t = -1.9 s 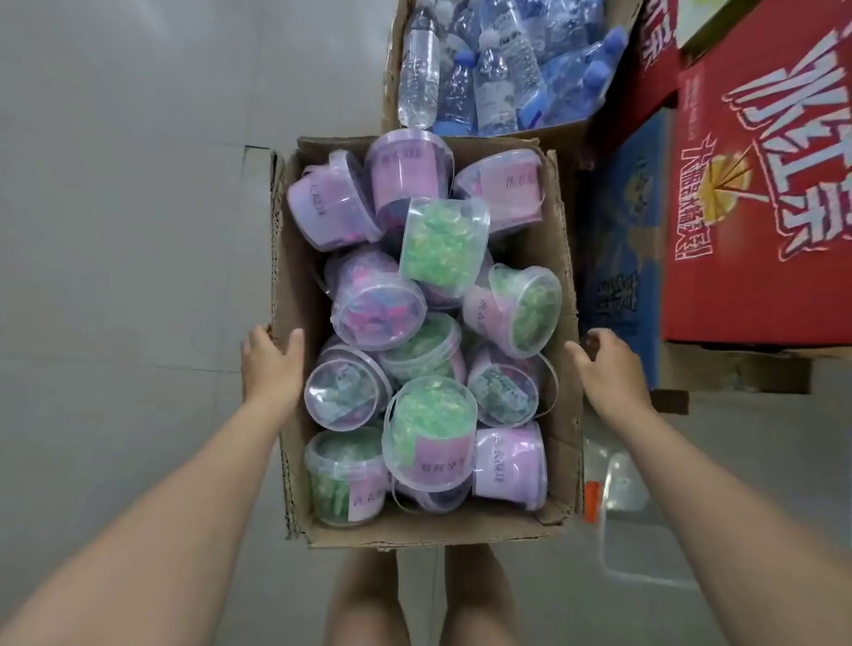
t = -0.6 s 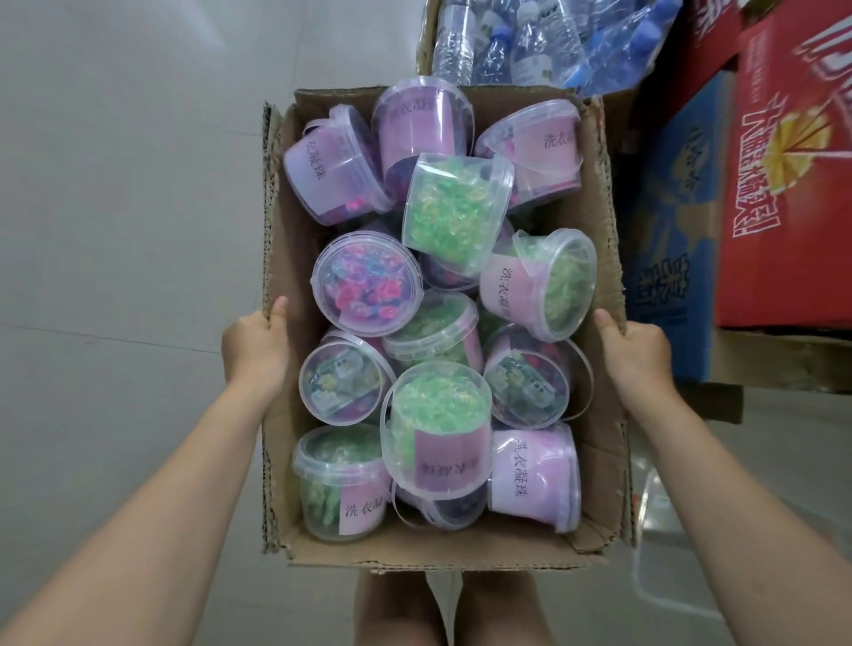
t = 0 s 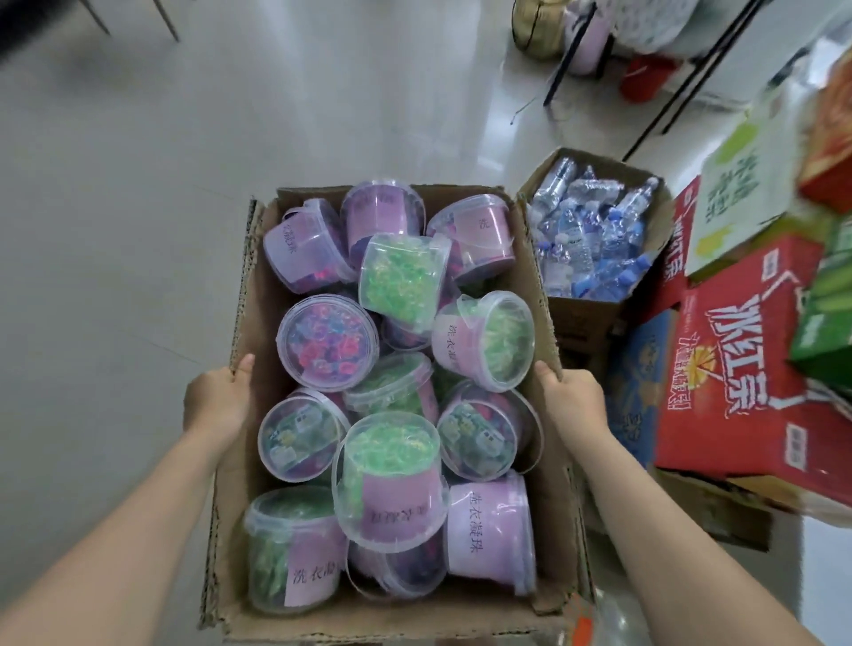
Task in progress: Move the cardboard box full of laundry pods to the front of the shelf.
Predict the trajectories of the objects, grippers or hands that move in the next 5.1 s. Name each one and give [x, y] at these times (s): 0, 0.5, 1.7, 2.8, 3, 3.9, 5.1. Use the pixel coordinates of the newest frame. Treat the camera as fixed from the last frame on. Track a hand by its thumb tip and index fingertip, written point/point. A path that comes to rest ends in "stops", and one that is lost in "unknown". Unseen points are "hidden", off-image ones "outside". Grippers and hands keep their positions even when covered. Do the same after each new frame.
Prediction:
cardboard box of laundry pod tubs: [397, 413] [154, 318] outside outside outside outside outside
left hand: [244, 350]/[235, 391] outside outside outside outside outside outside
right hand: [540, 360]/[546, 399] [311, 243]/[309, 286] outside outside outside outside outside

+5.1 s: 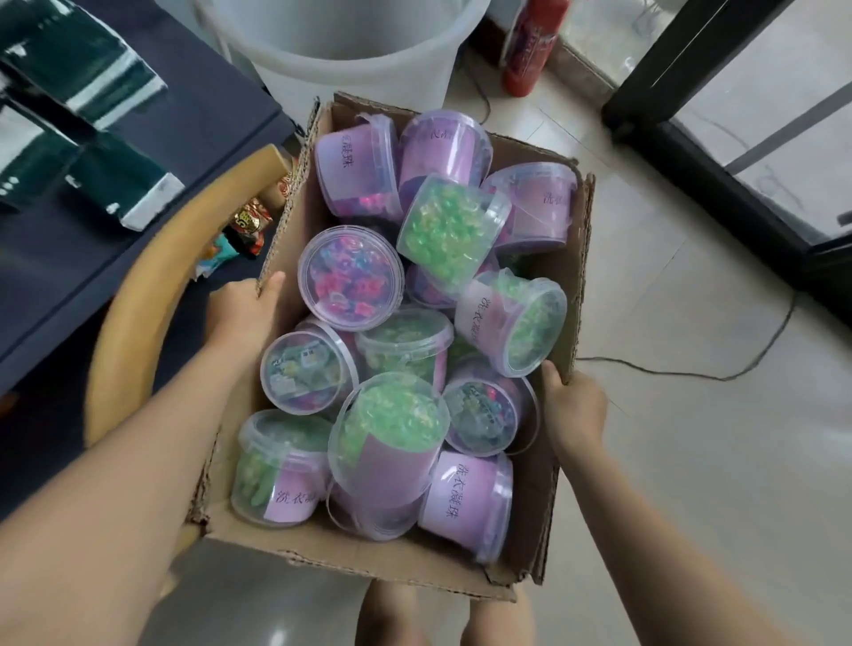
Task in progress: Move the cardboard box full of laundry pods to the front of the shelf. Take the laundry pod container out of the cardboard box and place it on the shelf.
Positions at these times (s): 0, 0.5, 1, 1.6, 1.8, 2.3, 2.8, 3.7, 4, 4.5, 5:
cardboard box of laundry pod tubs: [402, 346] [400, 344] [424, 359] [427, 339] stops
tub of green laundry pods: [387, 438] [387, 438] [387, 438] [388, 434] [388, 430] [373, 429] [392, 428] [382, 417] [384, 438] hidden hidden
tub of green laundry pods: [511, 321] [511, 321] [511, 321] [547, 339] [535, 342] [529, 362] [507, 366] [477, 353] [501, 368] hidden hidden
left hand: [275, 268]/[260, 306] [257, 295]/[253, 308] [274, 431]/[295, 439] [382, 482]/[391, 505] [377, 468]/[393, 476] [346, 462]/[362, 499] [378, 418]/[315, 467] [412, 399]/[313, 450] [417, 427]/[318, 463] unknown
right hand: [550, 359]/[550, 395] [557, 365]/[585, 386] [571, 336]/[576, 312] [521, 315]/[504, 279] [508, 328]/[489, 287] [509, 307]/[494, 289] [491, 342]/[486, 303] [471, 347]/[459, 314] [502, 343]/[465, 302] unknown

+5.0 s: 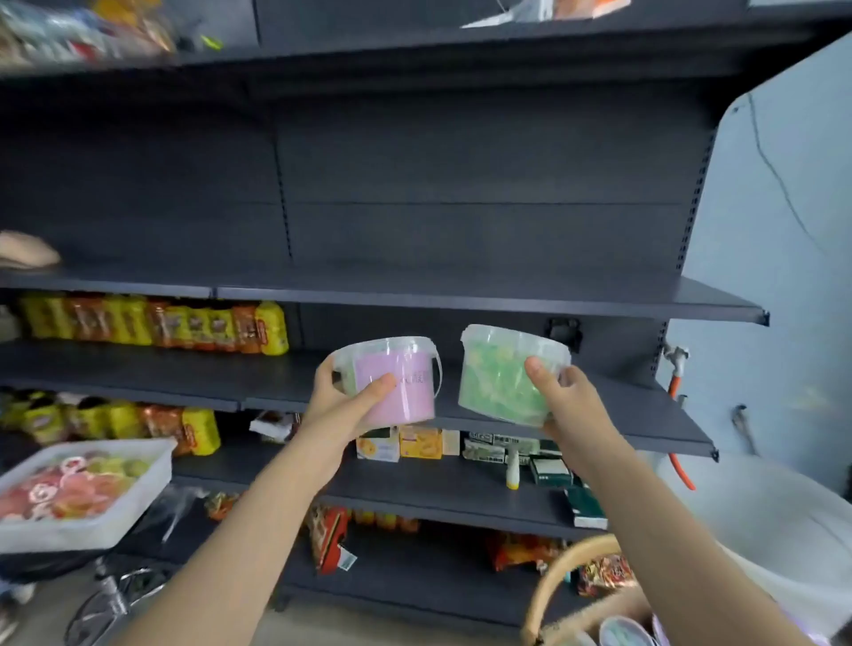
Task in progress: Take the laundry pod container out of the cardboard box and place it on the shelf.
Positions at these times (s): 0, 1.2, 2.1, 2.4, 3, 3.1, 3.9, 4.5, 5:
tub of green laundry pods: [387, 381] [288, 244] [301, 253] [298, 252] [298, 252] [297, 251] [277, 253] stops
tub of green laundry pods: [511, 376] [341, 248] [335, 252] stops
left hand: [391, 378]/[352, 349] [288, 241]/[271, 219] [294, 258]/[290, 236] [293, 257]/[287, 236] [289, 256]/[286, 240] [285, 255]/[282, 239] [279, 223]/[272, 225] [296, 280]/[293, 276] [425, 424]/[414, 403]
right hand: [521, 359]/[524, 364] [325, 235]/[358, 235] [317, 249]/[345, 245] [312, 250]/[340, 245] [322, 254]/[341, 249] [324, 257]/[343, 250] [348, 248]/[371, 234] [385, 318]/[420, 300] [562, 486]/[595, 447]

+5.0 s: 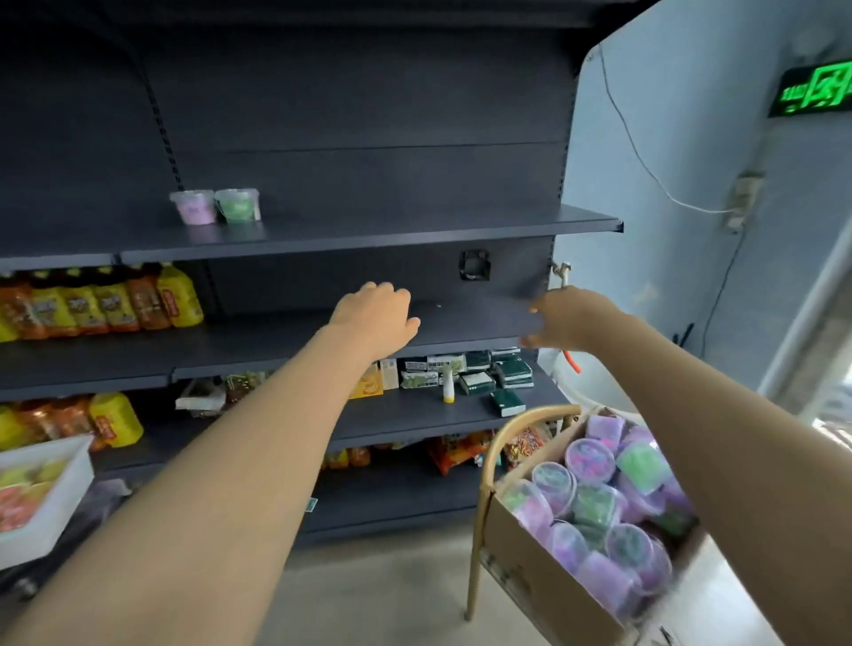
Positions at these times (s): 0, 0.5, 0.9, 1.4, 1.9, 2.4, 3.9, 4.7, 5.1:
tub of green laundry pods: [598, 506] [598, 506] [598, 506] [599, 507] [602, 507] [635, 512] [657, 380] [531, 275] [329, 230]
tub of pink and blue laundry pods: [552, 489] [552, 489] [552, 489] [552, 489] [554, 486] [553, 498] [586, 364] [433, 260] [209, 209]
left hand: [415, 312]/[398, 302] [591, 400]/[572, 399] [595, 474]/[583, 478] [566, 487]/[561, 497] [562, 468]/[555, 473] [573, 478]/[541, 463] [608, 357]/[577, 367] [447, 261]/[425, 261] [181, 208]/[191, 209]
right hand: [517, 339]/[533, 313] [659, 441]/[654, 417] [653, 488]/[654, 479] [597, 499]/[622, 513] [595, 480]/[618, 494] [639, 491]/[646, 506] [676, 365]/[665, 368] [557, 256]/[543, 259] [317, 208]/[341, 204]

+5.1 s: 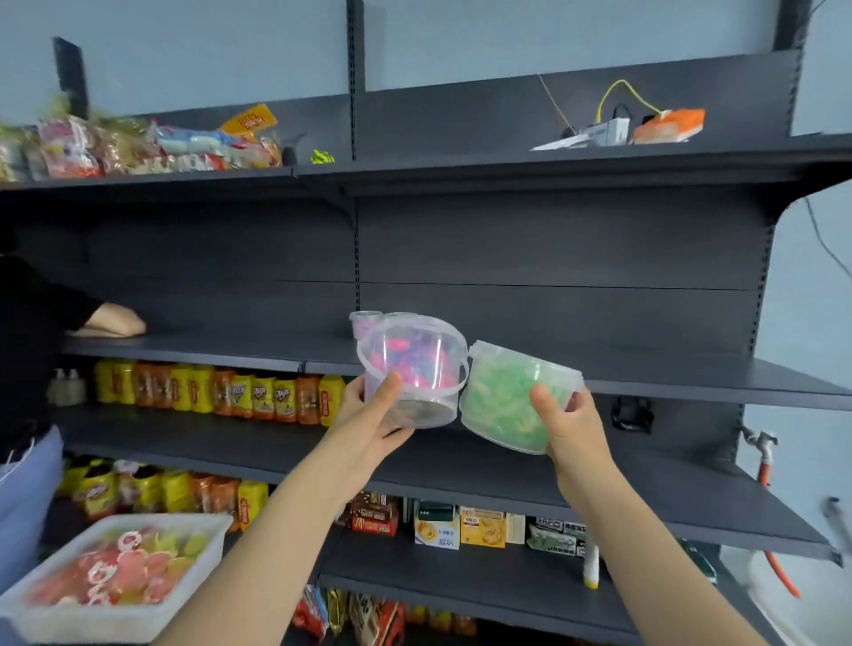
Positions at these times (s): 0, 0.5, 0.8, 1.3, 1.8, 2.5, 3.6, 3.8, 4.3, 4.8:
tub of green laundry pods: [518, 397] [453, 343] [444, 325] [436, 320] [439, 331] stops
tub of pink and blue laundry pods: [413, 369] [386, 331] [388, 314] [384, 299] [391, 293] [438, 291] [597, 334] stops
left hand: [402, 379]/[397, 366] [385, 334]/[383, 326] [390, 318]/[382, 311] [388, 304]/[382, 298] [391, 297]/[389, 292] [438, 295]/[435, 288] [600, 343]/[587, 333] [599, 347]/[586, 336] [574, 348]/[567, 347] [516, 321]/[512, 321]
right hand: [519, 382]/[536, 373] [449, 332]/[469, 322] [441, 317]/[457, 306] [429, 315]/[446, 310] [429, 331]/[453, 320] [473, 312]/[473, 313] [601, 342]/[608, 336] [601, 344]/[608, 338] [613, 353]/[620, 346] [594, 355]/[607, 337]

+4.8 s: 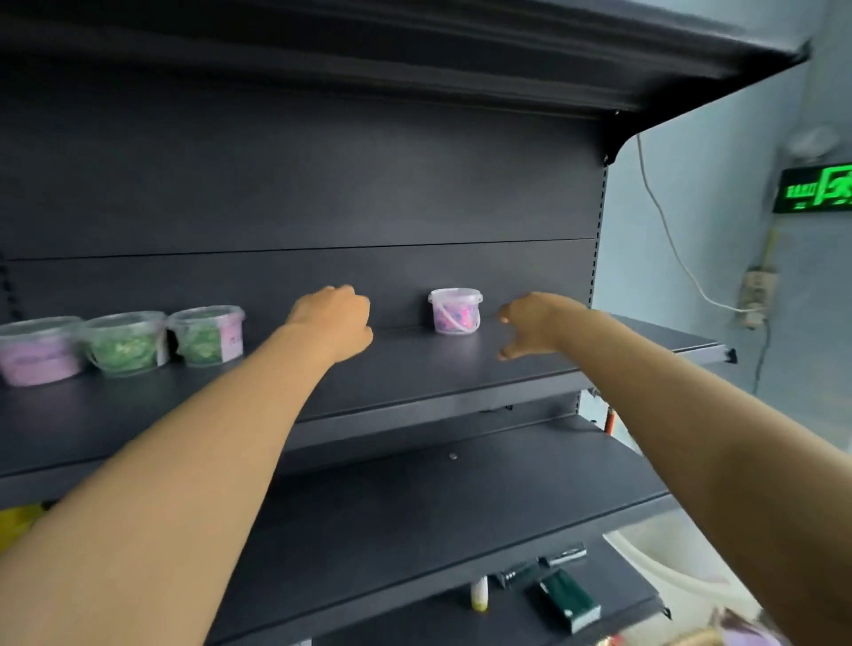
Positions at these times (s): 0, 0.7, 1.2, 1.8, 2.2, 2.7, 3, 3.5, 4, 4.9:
left hand: [362, 316]/[352, 315] outside unknown
right hand: [495, 356]/[501, 321] outside unknown

